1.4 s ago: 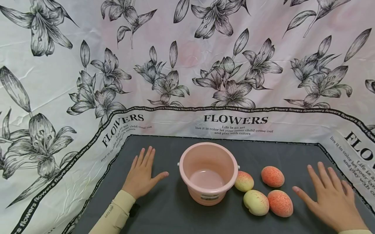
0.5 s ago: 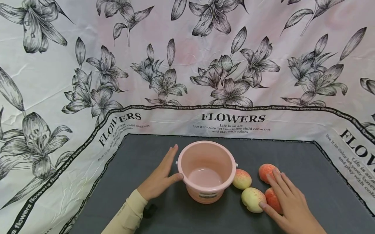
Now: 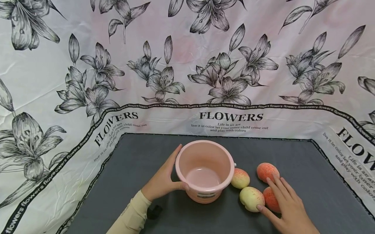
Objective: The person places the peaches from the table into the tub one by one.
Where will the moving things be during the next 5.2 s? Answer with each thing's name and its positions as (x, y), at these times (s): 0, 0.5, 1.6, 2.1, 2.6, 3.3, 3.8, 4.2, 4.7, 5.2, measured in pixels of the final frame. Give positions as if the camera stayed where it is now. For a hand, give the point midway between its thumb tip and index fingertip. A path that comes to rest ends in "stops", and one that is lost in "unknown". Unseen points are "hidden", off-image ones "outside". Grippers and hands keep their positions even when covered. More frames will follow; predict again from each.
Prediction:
red-orange peach: (272, 200) (275, 199) (265, 171) (219, 159) (207, 164) (205, 185) stops
right hand: (264, 191) (271, 193) (258, 166) (215, 155) (202, 161) (205, 160) (234, 163) (249, 179) (249, 190) (249, 192)

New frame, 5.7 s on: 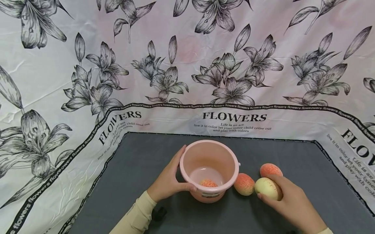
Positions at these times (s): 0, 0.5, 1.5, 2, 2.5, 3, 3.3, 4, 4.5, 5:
pale yellow peach: (267, 189) (255, 162) (203, 172) stops
red and yellow peach: (244, 185) (244, 185) (244, 185) (244, 185) (244, 185) (244, 185) (244, 185) (242, 186) (252, 177) (251, 157)
right hand: (262, 185) (251, 157) (205, 156) (214, 154) (235, 155) (246, 169) (245, 176) (240, 181) (249, 173) (249, 153)

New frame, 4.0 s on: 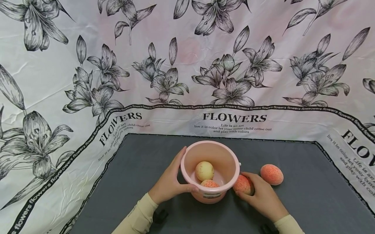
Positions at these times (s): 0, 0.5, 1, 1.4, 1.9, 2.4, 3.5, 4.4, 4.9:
red and yellow peach: (243, 185) (252, 177) (252, 156) (222, 157) (199, 165) (197, 172) stops
red-orange peach: (272, 174) (272, 174) (272, 174) (272, 174) (272, 174) (272, 174) (272, 174) (270, 173) (266, 164)
right hand: (240, 181) (249, 173) (249, 153) (220, 155) (209, 162) (214, 161) (268, 166) (269, 169) (264, 159)

